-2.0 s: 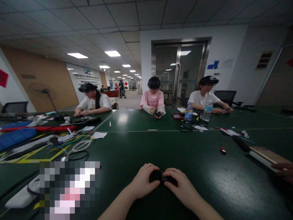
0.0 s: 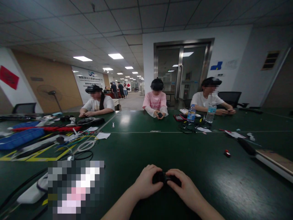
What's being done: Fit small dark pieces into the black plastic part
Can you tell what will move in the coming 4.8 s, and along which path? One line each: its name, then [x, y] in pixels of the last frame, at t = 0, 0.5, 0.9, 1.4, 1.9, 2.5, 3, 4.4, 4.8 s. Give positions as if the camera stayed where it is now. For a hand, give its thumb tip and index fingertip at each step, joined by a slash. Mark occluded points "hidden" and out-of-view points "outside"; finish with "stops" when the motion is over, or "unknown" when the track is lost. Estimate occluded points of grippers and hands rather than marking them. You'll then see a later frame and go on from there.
black plastic part: [161, 178] [162, 177] [161, 177] [161, 176] [161, 176] [162, 177] [161, 178] [162, 171] [161, 172]
small dark piece: [168, 178] [175, 167] [182, 163] [185, 161] stops
left hand: [162, 184]/[163, 173] [161, 185]/[164, 173] [160, 183]/[163, 172] [160, 183]/[163, 170] [161, 183]/[163, 171] [160, 183]/[163, 171] [161, 186]/[163, 174] [162, 177]/[162, 167] [162, 179]/[162, 167]
right hand: [169, 181]/[165, 176] [175, 170]/[173, 163] [183, 163]/[182, 159] [185, 162]/[186, 159] stops

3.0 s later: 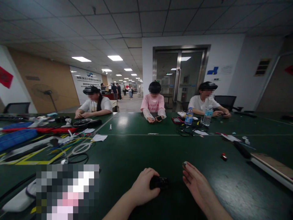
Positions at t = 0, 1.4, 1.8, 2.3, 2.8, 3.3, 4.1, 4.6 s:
black plastic part: [159, 182] [159, 175] [159, 176] [160, 178] [160, 179] stops
small dark piece: [185, 164] [183, 165] [183, 165] [181, 165] [178, 166] [164, 180] stops
left hand: [158, 191]/[160, 178] [160, 182]/[160, 171] [159, 184]/[160, 171] [161, 187]/[162, 173] [161, 190]/[162, 174] [162, 190]/[162, 175] [161, 186]/[161, 174] [163, 187]/[163, 176]
right hand: [186, 165]/[186, 163] [185, 165]/[183, 164] [184, 166]/[184, 163] [183, 166]/[182, 163] [181, 168]/[179, 163] [168, 186]/[164, 180] [170, 188]/[165, 173] [169, 187]/[162, 181]

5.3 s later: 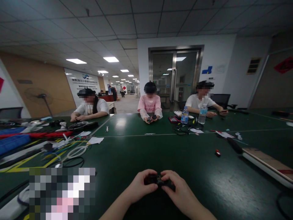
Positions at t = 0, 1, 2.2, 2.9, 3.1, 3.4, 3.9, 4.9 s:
small dark piece: [159, 179] [161, 183] [160, 181] [160, 182] [160, 183] stops
left hand: [157, 188]/[158, 175] [156, 191]/[158, 174] [156, 184]/[156, 174] [155, 185]/[156, 176] [154, 188]/[156, 179] [154, 192]/[156, 181] [149, 190]/[153, 181] [152, 192]/[155, 179]

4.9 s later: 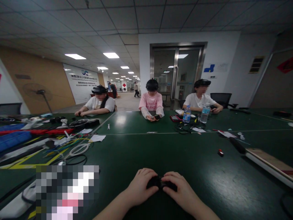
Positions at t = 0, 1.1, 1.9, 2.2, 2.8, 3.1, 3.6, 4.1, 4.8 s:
small dark piece: [163, 183] [163, 184] [163, 183] [163, 183] [174, 169] [179, 165] [184, 163] [185, 162] [182, 163]
right hand: [165, 188]/[160, 182] [165, 190]/[161, 182] [165, 187]/[161, 182] [164, 187]/[161, 182] [175, 171]/[173, 165] [182, 167]/[179, 161] [187, 164]/[184, 162] [189, 163]/[184, 159] [184, 164]/[182, 161]

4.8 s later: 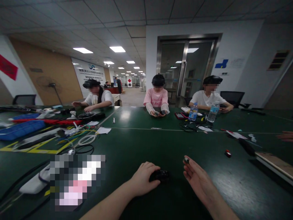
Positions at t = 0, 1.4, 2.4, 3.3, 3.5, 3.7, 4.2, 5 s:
small dark piece: [186, 160] [184, 164] [183, 162] [165, 177] stops
right hand: [188, 161]/[186, 158] [186, 164]/[186, 159] [185, 163]/[184, 159] [168, 183]/[163, 176] [169, 184]/[164, 172] [169, 183]/[164, 172] [168, 180]/[163, 177] [169, 180]/[163, 173]

